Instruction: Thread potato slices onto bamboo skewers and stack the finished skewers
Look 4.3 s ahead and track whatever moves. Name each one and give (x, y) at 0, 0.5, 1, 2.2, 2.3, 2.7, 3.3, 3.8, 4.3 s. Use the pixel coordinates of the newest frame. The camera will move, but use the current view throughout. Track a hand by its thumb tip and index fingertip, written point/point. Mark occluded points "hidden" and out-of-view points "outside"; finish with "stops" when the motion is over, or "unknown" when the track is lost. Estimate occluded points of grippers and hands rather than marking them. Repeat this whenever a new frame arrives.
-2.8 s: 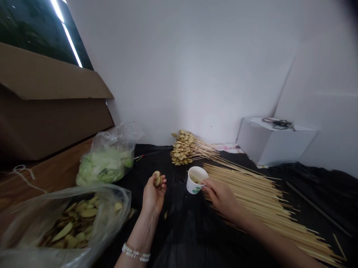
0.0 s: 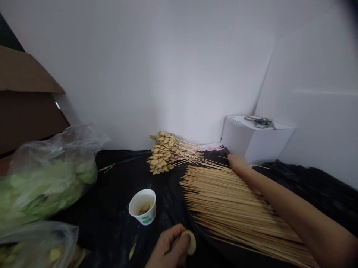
bamboo skewer: (246, 164) (230, 153) hidden (174, 210) (172, 209) (172, 207) (171, 213) (172, 208) (172, 208)
round potato slice: (189, 242) (195, 255) outside (159, 211) (155, 208) (142, 206) (146, 206) stops
right hand: (227, 163)/(228, 159) (226, 153)/(225, 155) unknown

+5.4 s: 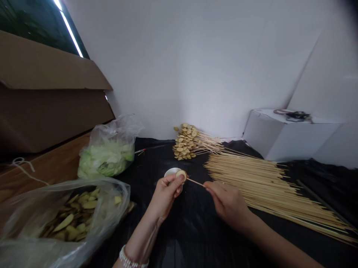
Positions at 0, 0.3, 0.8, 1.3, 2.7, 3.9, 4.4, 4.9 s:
bamboo skewer: (199, 184) (200, 185) (201, 186) (201, 190) (199, 188) (200, 189) (200, 190) (193, 174)
round potato slice: (181, 176) (183, 177) (185, 178) (187, 180) (185, 177) (191, 182) (192, 183) (198, 180)
left hand: (185, 175)/(188, 182) (187, 177)/(189, 183) (191, 179)/(190, 187) (193, 181)/(193, 187) (190, 179)/(190, 185) (198, 185)/(197, 194) (199, 185)/(197, 195) (194, 181)/(199, 190)
right hand: (211, 189)/(203, 187) (211, 190)/(204, 189) (210, 191)/(205, 196) (207, 192)/(205, 202) (205, 193)/(203, 200) (203, 192)/(204, 202) (204, 193)/(204, 202) (209, 188)/(207, 198)

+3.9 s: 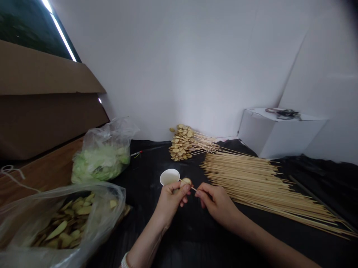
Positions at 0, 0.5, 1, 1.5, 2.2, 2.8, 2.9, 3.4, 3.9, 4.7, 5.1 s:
bamboo skewer: (195, 189) (195, 190) (188, 175) (194, 165) (186, 175) (184, 181) stops
round potato slice: (186, 182) (187, 184) (193, 181) (199, 173) (192, 181) (189, 185) (189, 186) (189, 185) (191, 184) stops
round potato slice: hidden hidden hidden (183, 189) (167, 176) (169, 172) stops
left hand: (193, 185)/(192, 195) (194, 186)/(192, 196) (189, 182)/(195, 190) (189, 199)/(192, 176) (173, 172)/(171, 178) (172, 172)/(174, 169) (172, 172)/(174, 169) (170, 171)/(169, 175) (170, 172)/(169, 176) stops
right hand: (198, 192)/(199, 202) (199, 192)/(199, 202) (203, 188)/(202, 197) (208, 182)/(205, 189) (202, 188)/(200, 196) (199, 191)/(197, 198) (199, 191)/(196, 198) (199, 193)/(193, 193) (201, 191)/(193, 190) stops

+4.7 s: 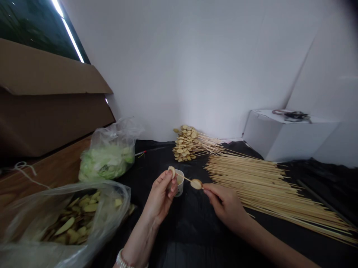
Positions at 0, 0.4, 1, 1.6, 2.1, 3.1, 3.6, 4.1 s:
round potato slice: (172, 172) (172, 172) (174, 175) (177, 177) (178, 177) (175, 173) (173, 172) (176, 174)
left hand: (175, 171)/(173, 178) (175, 171)/(174, 179) (179, 174)/(175, 184) (184, 176)/(180, 186) (183, 175)/(183, 184) (176, 173)/(177, 177) (174, 172)/(176, 176) (176, 174)/(178, 179)
right hand: (207, 192)/(199, 190) (207, 192)/(200, 190) (208, 191)/(203, 197) (208, 193)/(205, 201) (207, 191)/(204, 198) (206, 192)/(204, 199) stops

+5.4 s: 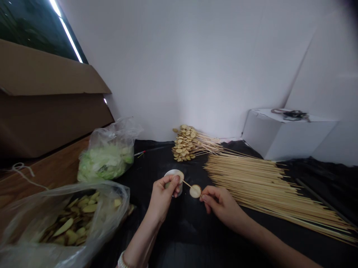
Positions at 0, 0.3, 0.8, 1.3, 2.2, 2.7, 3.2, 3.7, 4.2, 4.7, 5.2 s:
bamboo skewer: (189, 185) (189, 185) (189, 187) (198, 196) (202, 190) (200, 192) stops
round potato slice: (180, 177) (181, 178) (182, 179) (187, 182) (188, 177) (187, 180) stops
small potato slice: hidden hidden hidden hidden (171, 176) (172, 171) (174, 173) (174, 175) (179, 176) stops
left hand: (182, 177)/(182, 184) (184, 178)/(184, 185) (185, 179)/(185, 187) (190, 182)/(190, 192) (176, 175)/(174, 166) (174, 173)/(176, 170) (175, 174)/(177, 171) (178, 176)/(179, 172) (181, 176)/(181, 176) (182, 177)/(184, 180) (172, 178)/(169, 167)

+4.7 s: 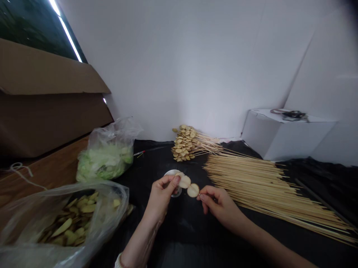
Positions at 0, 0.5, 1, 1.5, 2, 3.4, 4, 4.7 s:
bamboo skewer: (199, 195) (199, 194) (199, 193) (200, 192) (198, 196) (196, 202) (197, 198) (195, 201)
round potato slice: (185, 182) (185, 181) (186, 179) (187, 175) (182, 178) (178, 178) (186, 184) (182, 189)
small potato slice: (180, 176) (180, 176) (181, 173) (183, 168) (178, 172) (172, 172) (175, 170) (175, 176)
potato slice: hidden (166, 176) (165, 176) (177, 190) hidden hidden hidden hidden
left hand: (182, 178)/(183, 181) (172, 178)/(168, 167) (170, 172)/(168, 171) (191, 185)/(190, 186) (197, 188)/(194, 195) (182, 175)/(185, 183) (188, 180)/(193, 191) (173, 173)/(174, 170)
right hand: (199, 194)/(198, 203) (200, 194)/(199, 203) (198, 193)/(197, 200) (200, 192)/(197, 198) (196, 197)/(196, 206) (194, 200)/(194, 211) (195, 199)/(194, 209) (193, 201)/(194, 212)

